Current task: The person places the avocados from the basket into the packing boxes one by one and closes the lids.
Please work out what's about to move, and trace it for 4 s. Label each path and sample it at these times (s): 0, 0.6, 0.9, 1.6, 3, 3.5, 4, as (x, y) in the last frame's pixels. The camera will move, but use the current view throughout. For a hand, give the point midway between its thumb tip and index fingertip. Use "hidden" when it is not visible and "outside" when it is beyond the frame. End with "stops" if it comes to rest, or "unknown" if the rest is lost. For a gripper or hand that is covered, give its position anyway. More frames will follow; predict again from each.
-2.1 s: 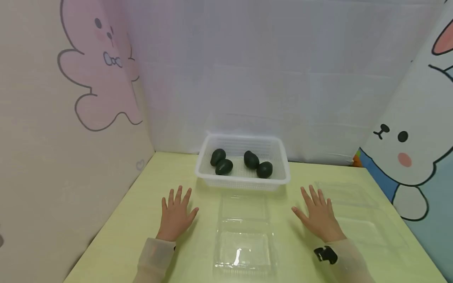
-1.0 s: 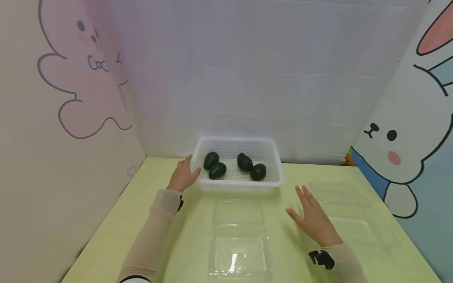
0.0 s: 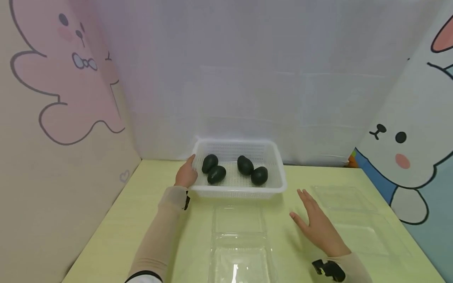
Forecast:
right hand: (292, 201) (285, 184) (277, 171) (260, 150) (251, 163) (253, 170) (256, 175)

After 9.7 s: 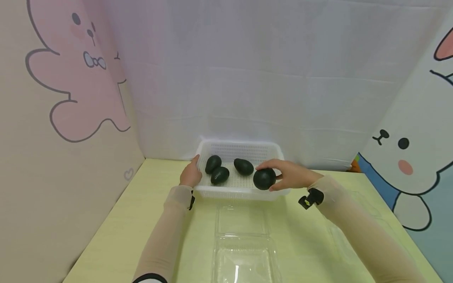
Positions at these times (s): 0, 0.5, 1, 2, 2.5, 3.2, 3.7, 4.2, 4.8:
dark green avocado: (264, 178) (264, 183) (264, 191) (261, 208) (261, 218) (261, 232) (261, 241) (259, 251) (260, 260)
right hand: (262, 180) (262, 185) (262, 192) (259, 210) (260, 221) (260, 234) (260, 242) (257, 253) (258, 263)

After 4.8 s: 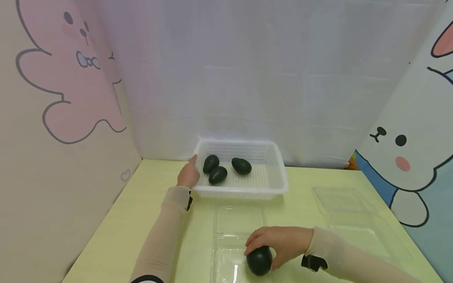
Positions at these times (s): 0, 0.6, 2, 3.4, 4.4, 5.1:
dark green avocado: (259, 260) (259, 266) (259, 270) (262, 265) stops
right hand: (257, 263) (257, 269) (257, 273) (247, 250) (245, 238) (244, 228)

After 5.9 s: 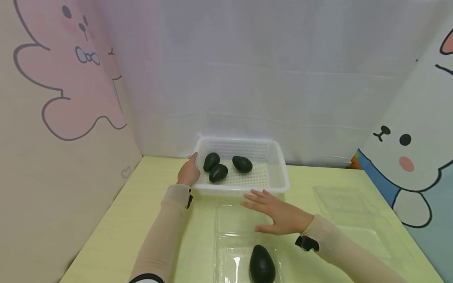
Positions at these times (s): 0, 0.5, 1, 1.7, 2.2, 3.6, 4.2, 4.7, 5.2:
right hand: (246, 216) (248, 213) (247, 209) (247, 205) (248, 201) (250, 193) (249, 191) (248, 187) (247, 179)

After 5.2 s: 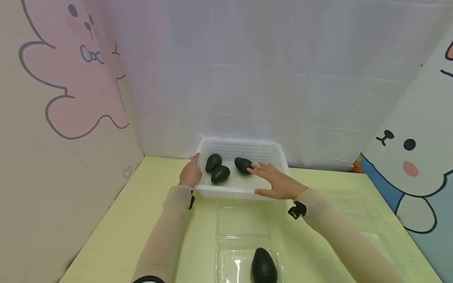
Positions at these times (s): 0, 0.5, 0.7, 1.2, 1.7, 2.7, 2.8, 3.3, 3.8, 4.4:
right hand: (250, 181) (250, 173) (249, 169) (246, 161) (247, 160) (241, 156) (240, 156) (240, 156) (239, 157) (237, 160)

